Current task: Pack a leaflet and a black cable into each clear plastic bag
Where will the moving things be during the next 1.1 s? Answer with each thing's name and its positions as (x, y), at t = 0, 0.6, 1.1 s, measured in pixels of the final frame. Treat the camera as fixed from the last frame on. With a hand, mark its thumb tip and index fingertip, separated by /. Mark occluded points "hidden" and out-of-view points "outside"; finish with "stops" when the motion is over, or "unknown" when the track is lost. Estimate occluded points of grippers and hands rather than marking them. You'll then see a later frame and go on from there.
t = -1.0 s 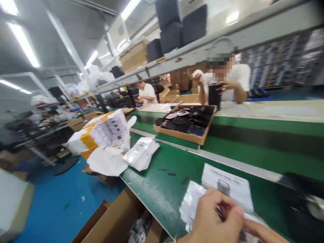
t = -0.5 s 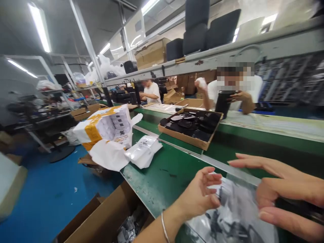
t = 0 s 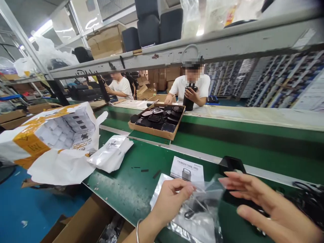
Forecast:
clear plastic bag: (200, 208) (198, 205) (197, 197)
white printed leaflet: (197, 213) (197, 207) (198, 197)
coiled black cable: (192, 211) (195, 207) (194, 201)
left hand: (196, 186)/(197, 193) (186, 173)/(188, 172) (195, 179)/(193, 186)
right hand: (229, 201)/(224, 180) (225, 197)/(215, 200) (260, 187)/(254, 190)

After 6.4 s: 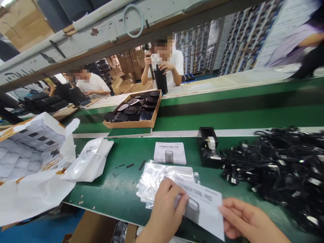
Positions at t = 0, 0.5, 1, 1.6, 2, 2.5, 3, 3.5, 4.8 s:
clear plastic bag: (167, 184) (173, 185) (172, 187) (167, 186) (159, 183) (176, 189) (176, 187) (180, 179) (145, 204)
white printed leaflet: (199, 207) (170, 183) (169, 184) (164, 183) (159, 184) (176, 190) (177, 187) (181, 178) (146, 204)
coiled black cable: hidden hidden (207, 187) (174, 188) (160, 186) (166, 193) (176, 190) (178, 185) (137, 216)
left hand: (182, 195)/(186, 197) (184, 189)/(187, 194) (182, 185)/(184, 191) (179, 178)/(180, 184) (150, 160)/(152, 156) (166, 168)/(168, 176) (163, 166)/(166, 161) (173, 164)/(171, 170) (136, 182)/(132, 191)
right hand: (212, 200)/(215, 209) (241, 171)/(238, 166) (219, 197)/(219, 199) (187, 189)/(181, 193) (162, 169)/(168, 172) unknown

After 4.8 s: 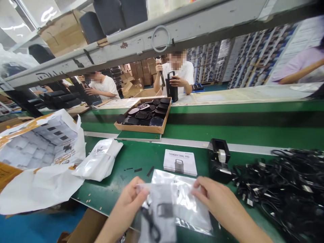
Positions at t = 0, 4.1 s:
white printed leaflet: (180, 163) (177, 194)
left hand: (150, 188)/(144, 197) (197, 206)/(201, 213)
right hand: (195, 191)/(194, 191) (288, 239)/(285, 236)

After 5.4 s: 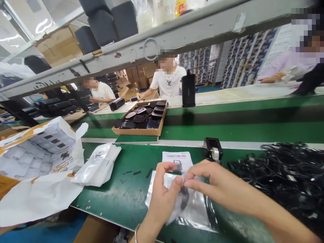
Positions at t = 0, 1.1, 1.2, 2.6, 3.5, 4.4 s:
clear plastic bag: (182, 196) (185, 191) (186, 189) (185, 185) (190, 188) hidden
white printed leaflet: (181, 196) (185, 191) (186, 189) (186, 184) (190, 187) hidden
left hand: (181, 176)/(177, 169) (178, 174)/(182, 175) (176, 175)/(179, 175) (180, 172)/(180, 177) (184, 187)/(185, 199) outside/(105, 226)
right hand: (185, 183)/(185, 193) (198, 174)/(194, 175) (202, 174)/(196, 175) (214, 182)/(216, 189) (186, 186)/(189, 207) (176, 170)/(173, 163)

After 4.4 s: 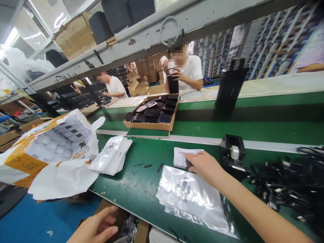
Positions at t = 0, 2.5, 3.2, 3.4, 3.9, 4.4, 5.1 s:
clear plastic bag: (191, 194) (200, 197) (198, 193) (200, 193) (209, 195) stops
white printed leaflet: (187, 158) hidden (250, 224) (245, 215) (208, 195) (199, 191) (198, 192)
left hand: (117, 228)/(119, 212) (207, 198)/(208, 201) (209, 206)/(213, 207) (208, 202)/(215, 206) (221, 209)/(228, 215) (217, 208)/(223, 214) (214, 202)/(218, 209)

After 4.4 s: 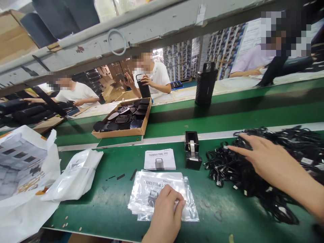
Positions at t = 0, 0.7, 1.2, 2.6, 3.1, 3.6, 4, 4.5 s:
clear plastic bag: (162, 194) (163, 196) (161, 195) (157, 200) (169, 191) (167, 182) (163, 188) (164, 183)
white printed leaflet: (159, 191) (158, 193) (158, 194) (157, 203) (168, 193) (166, 184) (163, 189) (164, 183)
coiled black cable: hidden (213, 173) (191, 203) (154, 216) (165, 201) (162, 195) stops
left hand: (180, 201)/(185, 205) (177, 196)/(180, 202) (177, 199)/(181, 203) (153, 182)/(159, 187) (161, 178)/(164, 182) (153, 172)/(162, 172) (148, 171)/(152, 169) (156, 171)/(157, 178)
right hand: (250, 154)/(232, 148) (215, 167)/(207, 167) (194, 202)/(186, 199) (167, 191)/(174, 192) (178, 175)/(180, 173) (186, 165)/(184, 147) (178, 173)/(173, 175) (197, 154)/(197, 154)

